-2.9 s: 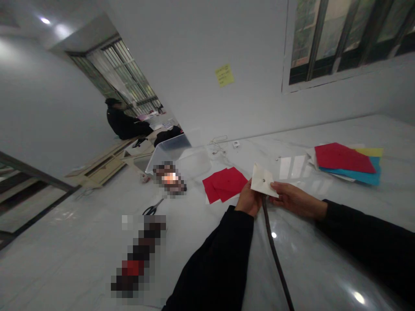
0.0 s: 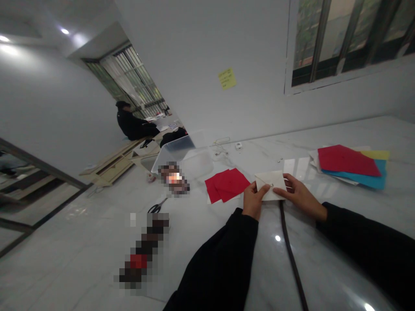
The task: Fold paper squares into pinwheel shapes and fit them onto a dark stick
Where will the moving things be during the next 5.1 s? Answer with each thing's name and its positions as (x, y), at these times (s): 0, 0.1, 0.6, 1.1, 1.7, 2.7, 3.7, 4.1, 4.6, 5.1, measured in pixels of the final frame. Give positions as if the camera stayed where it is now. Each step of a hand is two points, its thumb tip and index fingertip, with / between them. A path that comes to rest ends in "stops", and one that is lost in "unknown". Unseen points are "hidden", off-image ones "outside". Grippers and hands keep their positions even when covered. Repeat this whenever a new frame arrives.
left hand: (270, 185)/(268, 181) (271, 185)/(268, 180) (274, 187)/(271, 181) (273, 187)/(271, 182) (275, 189)/(273, 185) (262, 181)/(265, 182) (262, 182)/(264, 183) (257, 180)/(260, 181) (277, 189)/(269, 180) (270, 184)/(267, 181)
right hand: (274, 189)/(274, 178) (274, 189)/(276, 176) (276, 191)/(272, 185) (277, 190)/(272, 186) (276, 192)/(276, 189) (298, 169)/(299, 171) unknown

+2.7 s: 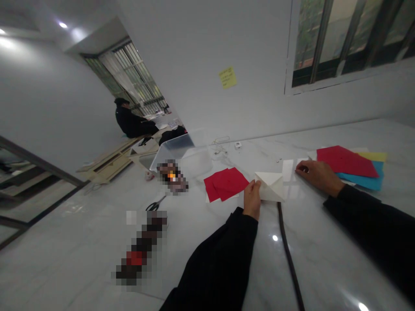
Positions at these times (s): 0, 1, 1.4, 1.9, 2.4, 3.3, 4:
white paper square: (270, 186) (270, 186) (263, 185) (271, 183) (268, 179) (276, 179) (278, 177)
left hand: (260, 181)/(263, 182) (260, 182)/(262, 182) (256, 179)/(259, 181) (275, 189)/(267, 180) (268, 184)/(265, 181) (265, 186)/(254, 182) (263, 185)/(261, 180)

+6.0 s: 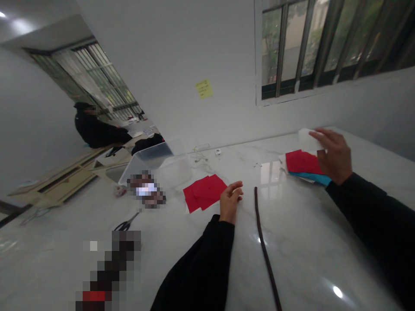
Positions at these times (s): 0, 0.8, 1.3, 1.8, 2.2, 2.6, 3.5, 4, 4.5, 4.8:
white paper square: (309, 139) (312, 160) stops
red paper square: (210, 191) (210, 191) (211, 188) (210, 184) (233, 185) (259, 207) (265, 192) (259, 197) (261, 204) (262, 204)
left hand: (242, 189)/(241, 183) (232, 187)/(234, 179) (222, 195)/(221, 184) (207, 177)/(207, 175) (216, 177)/(216, 176) (242, 189)/(241, 190) (249, 197)/(251, 189) (250, 198)/(248, 190) (256, 201)/(253, 195) (259, 204)/(256, 197)
right hand: (320, 148)/(311, 133) (292, 173)/(289, 164) (291, 173)/(287, 171) (291, 174)/(288, 172) (282, 183)/(275, 173) (268, 197)/(264, 194) (274, 187)/(272, 184) (283, 180)/(272, 190) (267, 200)/(269, 206) (267, 199)/(272, 205)

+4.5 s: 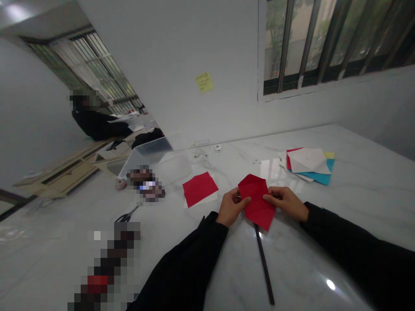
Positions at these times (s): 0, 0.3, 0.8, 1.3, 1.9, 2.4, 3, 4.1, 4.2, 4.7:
red paper square: (257, 200) (258, 201) (263, 185) (259, 192) (257, 191) (257, 192) (257, 198) (250, 196) (248, 195) (246, 197)
left hand: (252, 198)/(250, 191) (255, 201)/(253, 193) (251, 204)/(245, 178) (254, 200)/(250, 199) (252, 196)/(244, 185) (256, 200)/(252, 197) (258, 201)/(257, 194) (251, 195)/(250, 194) stops
right hand: (263, 197)/(265, 202) (263, 196)/(268, 202) (269, 186)/(269, 192) (261, 201)/(266, 207) (258, 213)/(269, 219) (276, 179)/(265, 187) (263, 199)/(258, 199) (267, 186)/(261, 182) (265, 182)/(261, 174) (259, 164)/(260, 164)

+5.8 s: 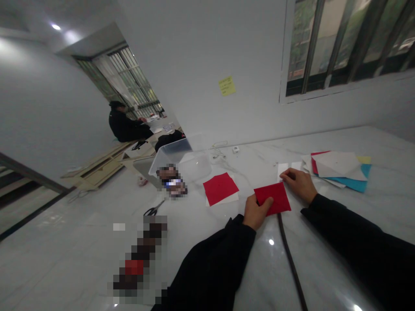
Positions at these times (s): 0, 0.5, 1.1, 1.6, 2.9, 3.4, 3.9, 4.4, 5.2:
small metal pin: (280, 176) (290, 185) (281, 193) (277, 194) hidden hidden hidden hidden hidden
right hand: (282, 175)/(283, 177) (291, 184)/(289, 185) (282, 194)/(280, 195) (278, 196)/(277, 198) (280, 198)/(281, 188) (280, 198)/(277, 191) stops

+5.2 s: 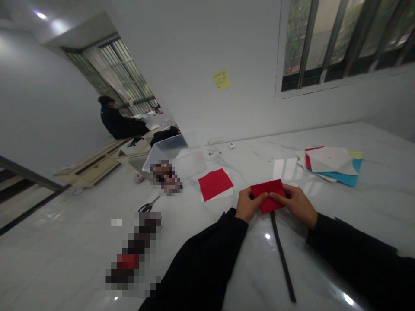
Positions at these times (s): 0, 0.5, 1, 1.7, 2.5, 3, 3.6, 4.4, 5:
red paper square: (268, 195) (272, 192) (288, 186) (292, 189) (291, 184) (292, 186) (291, 188) (292, 188) (282, 168)
dark stick: (279, 243) (279, 243) (279, 243) (255, 209) (262, 215) (261, 214) (260, 219) (258, 223) (266, 217)
left hand: (270, 193)/(267, 190) (265, 188)/(267, 187) (271, 193)/(268, 189) (271, 188)/(268, 181) (279, 189)/(276, 186) (280, 191)/(281, 187) (280, 194)/(281, 190) (280, 199)/(282, 192) (275, 192)/(275, 191)
right hand: (271, 194)/(268, 189) (274, 192)/(271, 188) (287, 187)/(284, 185) (291, 191)/(291, 189) (293, 184)/(291, 184) (292, 185)/(291, 184) (292, 189)/(291, 184) (293, 188)/(289, 187) (301, 171)/(299, 165)

